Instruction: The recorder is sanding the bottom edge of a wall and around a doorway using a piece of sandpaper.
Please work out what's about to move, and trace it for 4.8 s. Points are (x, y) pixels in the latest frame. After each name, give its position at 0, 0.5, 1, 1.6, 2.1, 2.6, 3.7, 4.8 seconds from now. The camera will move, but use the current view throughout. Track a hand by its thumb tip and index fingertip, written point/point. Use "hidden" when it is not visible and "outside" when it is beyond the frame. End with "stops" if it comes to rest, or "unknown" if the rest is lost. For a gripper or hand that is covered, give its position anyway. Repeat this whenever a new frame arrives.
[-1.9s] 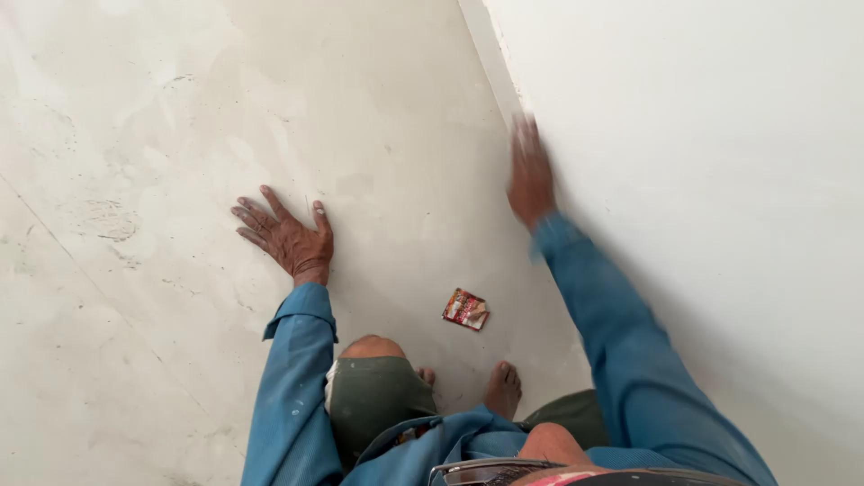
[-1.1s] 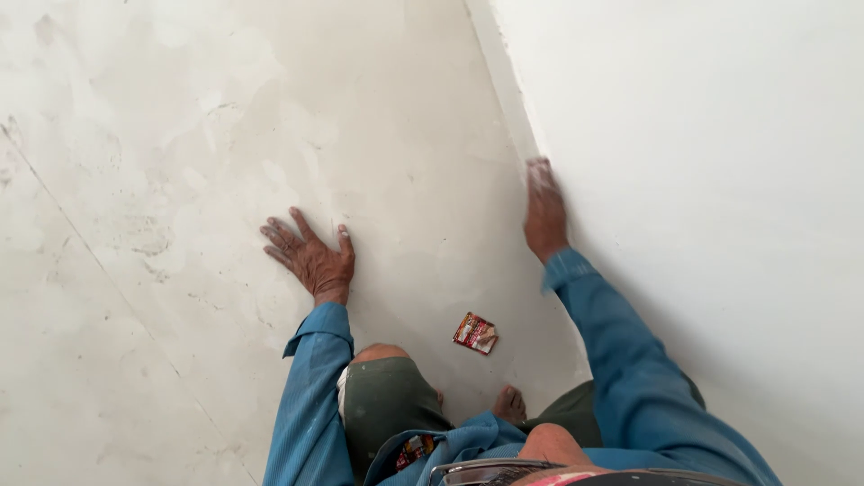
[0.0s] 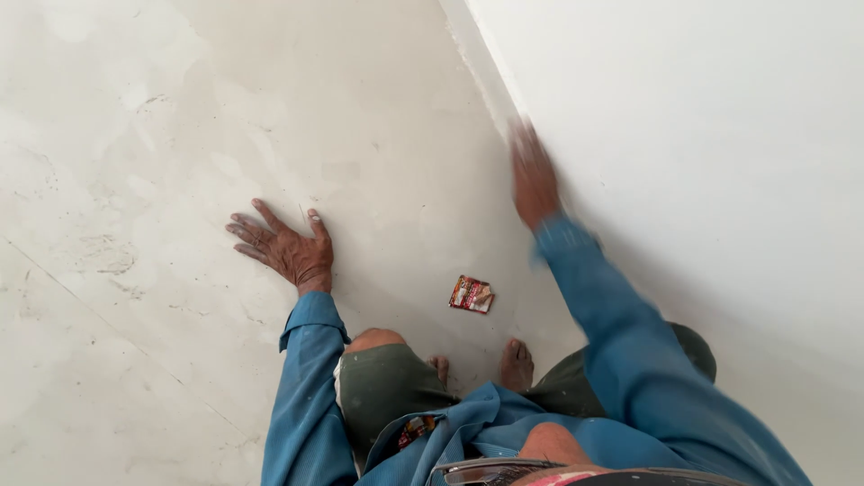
dark red sandpaper piece: (522, 128) (534, 144) (528, 248) (570, 200) (543, 149) (524, 115) outside (530, 93)
red printed sachets: (471, 294) (471, 294) (471, 294) (317, 231) (281, 228) (281, 228) (266, 200) (276, 203)
left hand: (312, 212)/(251, 201) (322, 224)/(261, 211) (314, 373)/(270, 360) (250, 333)/(212, 315) (259, 381)/(198, 382) (290, 283)/(235, 253) (303, 242)/(239, 202) (309, 246)/(253, 201)
right hand: (526, 158)/(514, 125) (536, 173)/(525, 144) (531, 271)/(518, 248) (552, 273)/(552, 238) (515, 205)/(537, 155) (490, 171)/(513, 120) (418, 56)/outside (520, 141)/(514, 108)

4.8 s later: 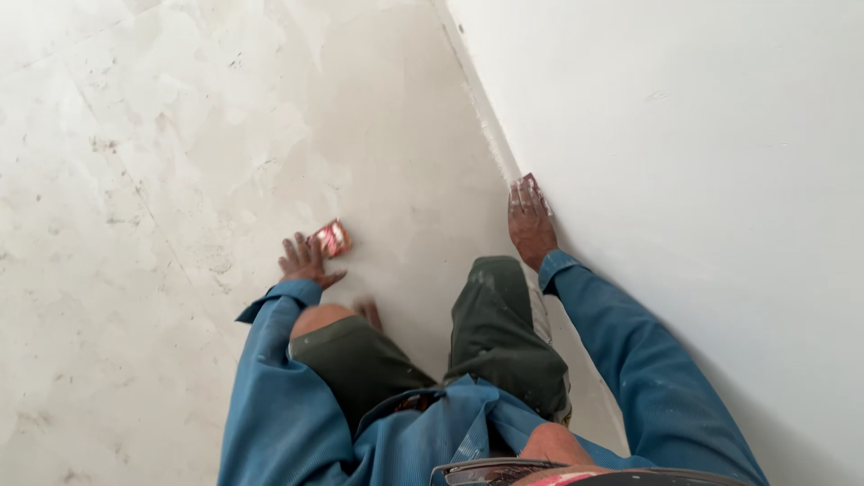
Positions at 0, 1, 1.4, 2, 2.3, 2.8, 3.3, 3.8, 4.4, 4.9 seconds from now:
dark red sandpaper piece: (529, 184) (465, 81) (453, 41) outside (442, 11) (369, 49) (414, 43) (437, 34) (438, 24) (427, 4)
red printed sachets: (331, 239) (272, 150) (263, 174) (217, 185) stops
left hand: (346, 275)/(316, 235) (291, 189)/(250, 153) (259, 204)/(246, 166) (204, 235)/(168, 211) (192, 210)/(184, 195) (366, 46)/(351, 48) (408, 22)/(418, 27) (438, 24)/(439, 34) (442, 11)/(441, 22) outside
right hand: (518, 219)/(515, 193) (468, 117)/(461, 87) (435, 89)/(446, 43) (409, 19)/outside (435, 51)/(428, 20) (384, 52)/(382, 29) (447, 28)/(452, 25) outside (515, 9)/outside outside

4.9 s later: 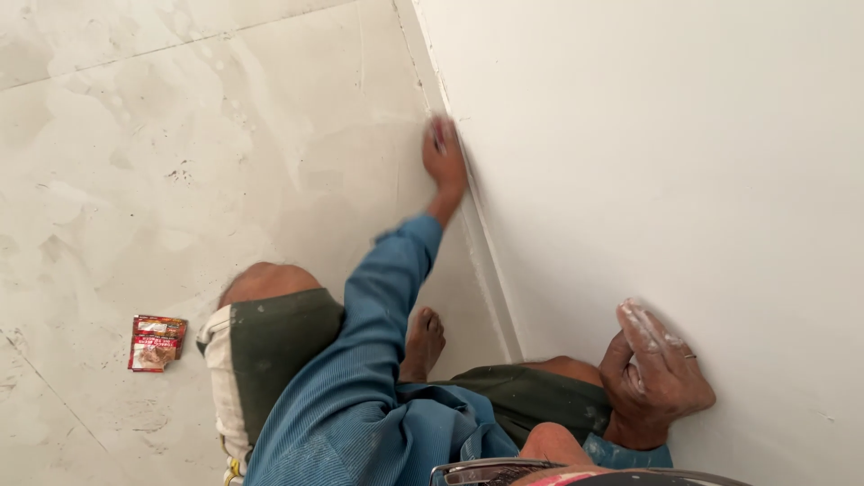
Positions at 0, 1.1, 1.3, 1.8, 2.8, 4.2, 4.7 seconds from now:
dark red sandpaper piece: (441, 130) (435, 110) (427, 82) (417, 53) (419, 66) (438, 135) (449, 123)
left hand: (447, 124)/(435, 117) (442, 104)/(431, 96) (436, 84)/(426, 78) (422, 40)/(414, 45) (428, 55)/(420, 54) (437, 128)/(440, 132) (464, 135)/(440, 111)
right hand: (637, 321)/(621, 311) (624, 300)/(606, 290) (634, 295)/(619, 283) (631, 285)/(616, 272) (619, 275)/(606, 262) (619, 275)/(601, 268) (612, 273)/(594, 263)

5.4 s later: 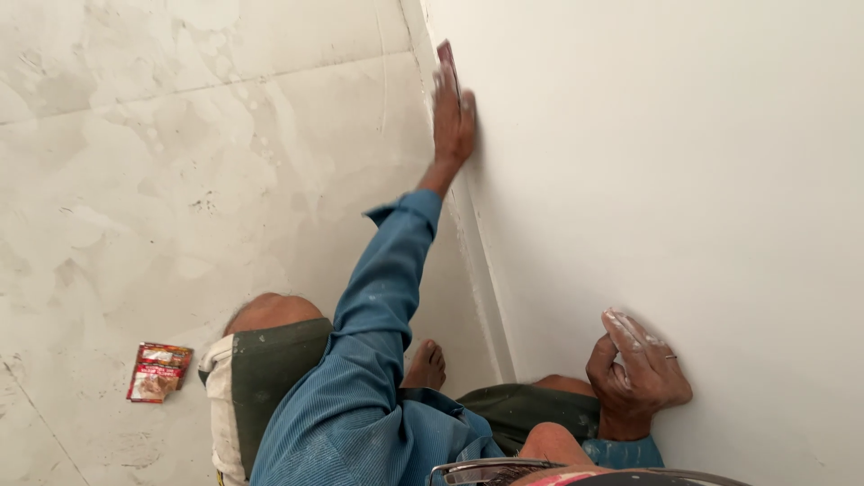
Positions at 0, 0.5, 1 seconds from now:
right hand: (621, 326)/(606, 317) (628, 314)/(615, 301) (629, 276)/(613, 264)

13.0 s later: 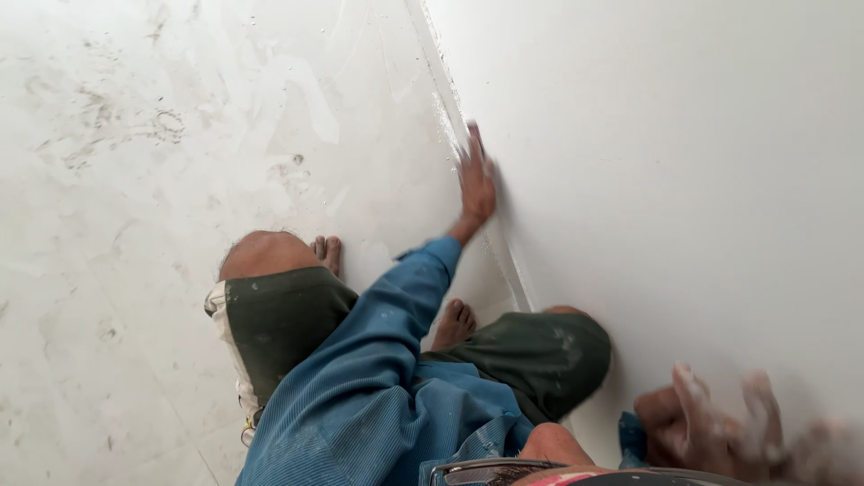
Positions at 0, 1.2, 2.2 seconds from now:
dark red sandpaper piece: (475, 140) (457, 117) (438, 65)
left hand: (491, 156)/(470, 131) (474, 129)/(448, 98) (466, 100)/(438, 69)
right hand: (672, 398)/(666, 384) (586, 247)/(572, 241) (581, 244)/(572, 245)

